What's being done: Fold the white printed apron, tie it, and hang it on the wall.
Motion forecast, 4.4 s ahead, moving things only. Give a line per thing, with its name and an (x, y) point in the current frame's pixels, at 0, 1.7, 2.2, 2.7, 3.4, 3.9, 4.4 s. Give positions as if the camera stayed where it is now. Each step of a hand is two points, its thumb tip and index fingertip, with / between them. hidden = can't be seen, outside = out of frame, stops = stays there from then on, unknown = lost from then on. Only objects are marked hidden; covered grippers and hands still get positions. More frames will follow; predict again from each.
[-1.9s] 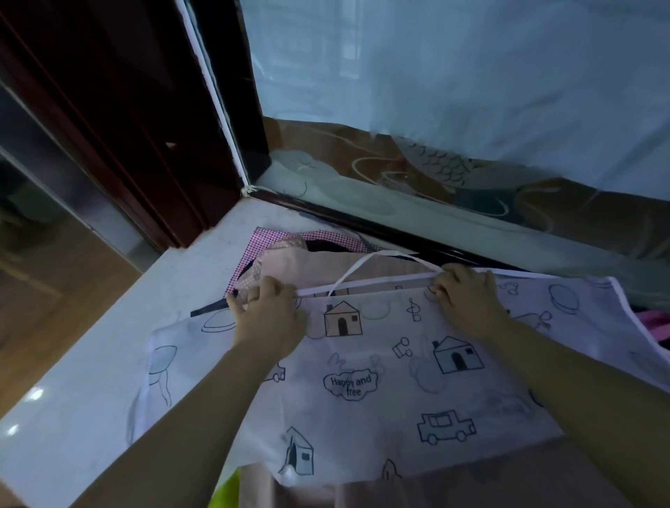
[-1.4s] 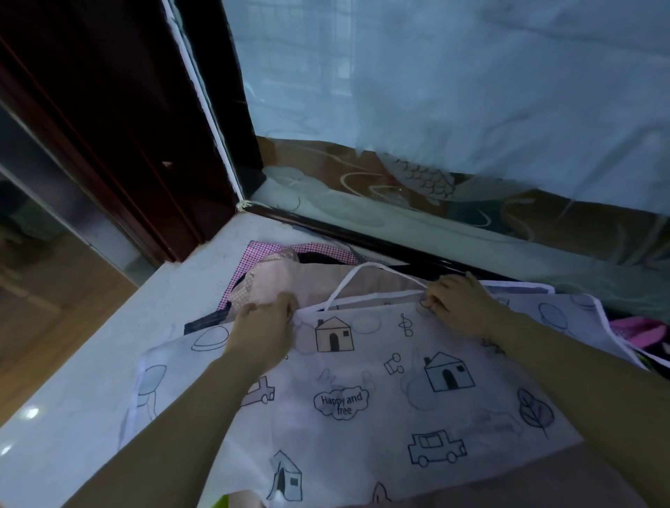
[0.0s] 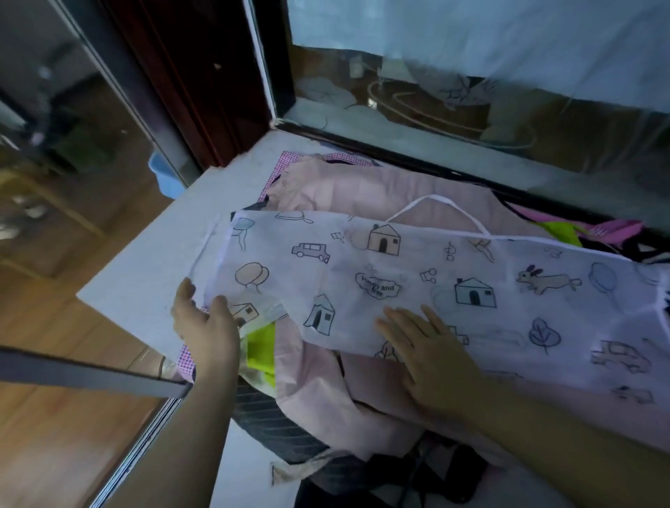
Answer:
white printed apron: (419, 288) (413, 297) (433, 302) (435, 298) (418, 295) (426, 310) (435, 325)
left hand: (215, 296)/(191, 279) (395, 312)/(384, 276) (479, 387)/(446, 312) (467, 377)/(439, 310) (388, 354)/(404, 308) unknown
right hand: (410, 375)/(383, 319) (608, 324)/(605, 305) outside/(664, 340) (532, 351)/(517, 320) (522, 350)/(489, 332) unknown

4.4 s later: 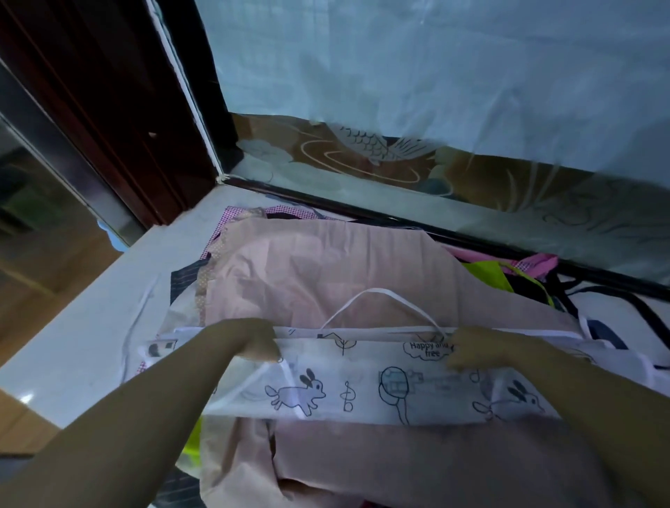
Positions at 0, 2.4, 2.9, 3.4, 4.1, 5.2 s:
white printed apron: (372, 377) (362, 360) (361, 369) (358, 367) (363, 363) (365, 357)
left hand: (276, 356)/(271, 343) (358, 373)/(351, 349) (272, 366)/(254, 339) (250, 359)/(241, 327) (282, 374)/(278, 379) (369, 370)/(355, 352)
right hand: (451, 367)/(461, 364) (418, 369)/(427, 343) (455, 391)/(457, 327) (443, 411)/(437, 321) (438, 356)/(443, 369) (472, 322)/(499, 330)

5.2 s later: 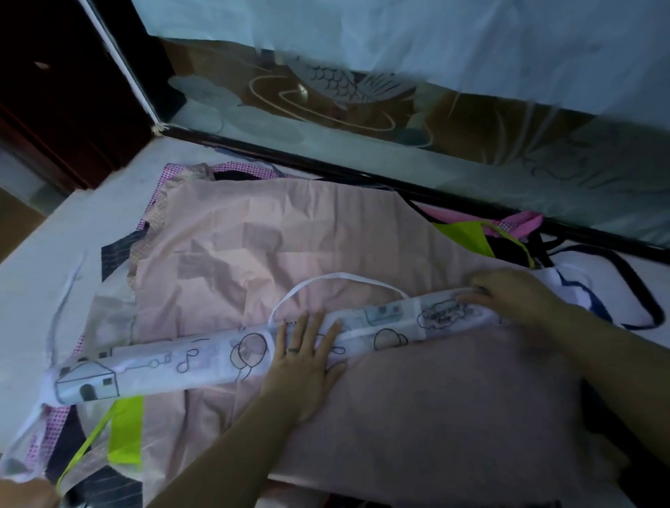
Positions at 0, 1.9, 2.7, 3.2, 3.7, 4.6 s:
white printed apron: (335, 337) (337, 337) (339, 324) (383, 246) hidden hidden
right hand: (453, 295)/(481, 302) (523, 274)/(533, 286) (371, 319)/(361, 313) (408, 152)/(396, 160) unknown

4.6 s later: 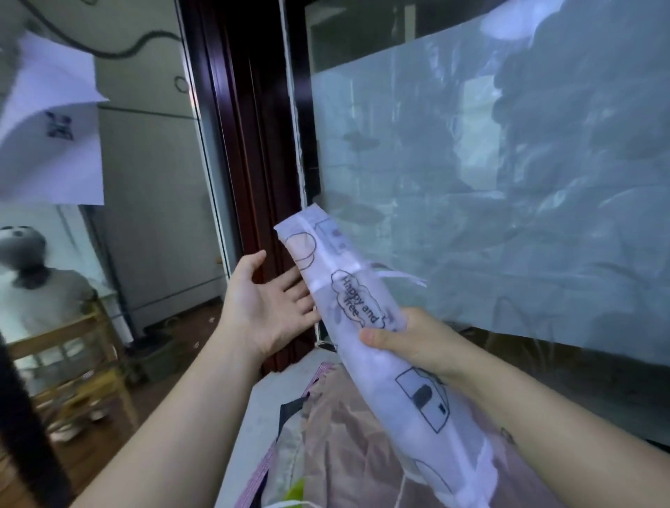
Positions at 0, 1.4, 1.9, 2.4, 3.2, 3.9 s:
white printed apron: (377, 351) (351, 353) (343, 295) (346, 287) (387, 334) (402, 339)
right hand: (354, 335)/(355, 334) (407, 284)/(405, 273) (436, 248)/(429, 234) (440, 272)/(437, 264) (426, 253)/(410, 233) (385, 263)/(371, 248)

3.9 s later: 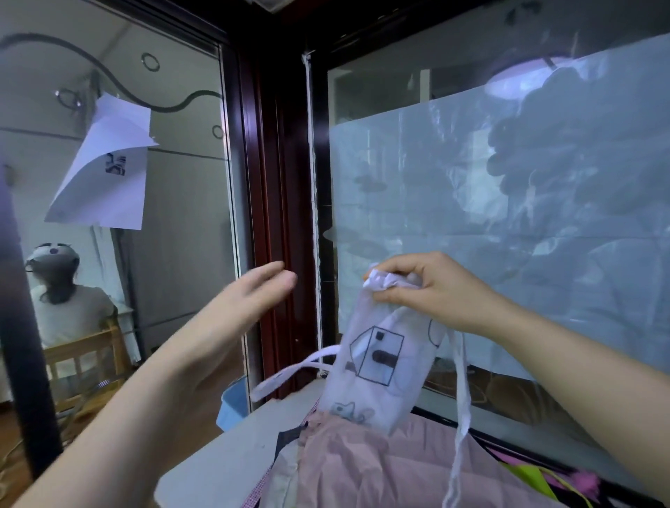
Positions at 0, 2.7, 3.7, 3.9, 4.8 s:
white printed apron: (382, 356) (328, 343) (276, 330) (283, 335) (321, 358)
left hand: (296, 274)/(292, 264) (323, 364)/(325, 355) (281, 328)/(282, 332) (271, 373)/(292, 362) (317, 372)/(294, 358)
right hand: (372, 293)/(361, 279) (371, 347)/(382, 362) (318, 387)/(297, 399) (342, 349)/(332, 365) (345, 383)/(355, 397)

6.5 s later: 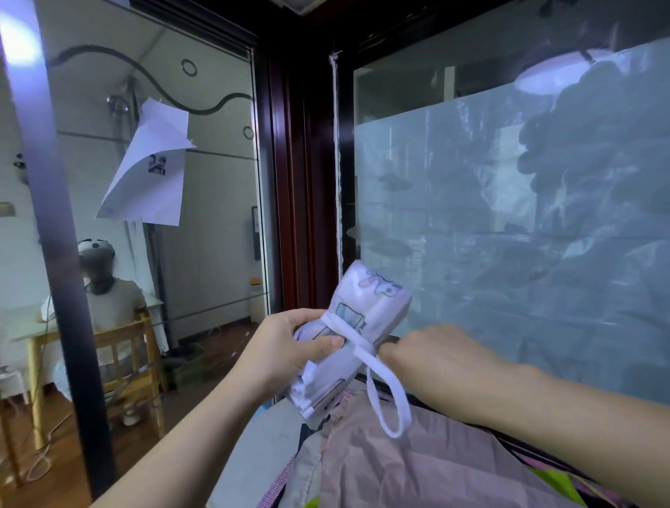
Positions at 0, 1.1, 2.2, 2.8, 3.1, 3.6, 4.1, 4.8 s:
white printed apron: (351, 337) (354, 337) (364, 350) (359, 338) (362, 339) (364, 332) (368, 331) (379, 322)
left hand: (341, 343)/(344, 323) (352, 336)/(347, 318) (356, 345)/(369, 342) (361, 339)/(364, 324) (369, 346)/(364, 324) (359, 339)/(369, 310) (373, 339)/(371, 314) (388, 319)/(382, 310)
right hand: (416, 354)/(398, 361) (384, 334)/(387, 345) (363, 350)/(358, 352) (361, 338)/(361, 330) (365, 337)/(363, 325) (362, 339)/(374, 326) (366, 335)/(375, 326) (399, 301)/(397, 303)

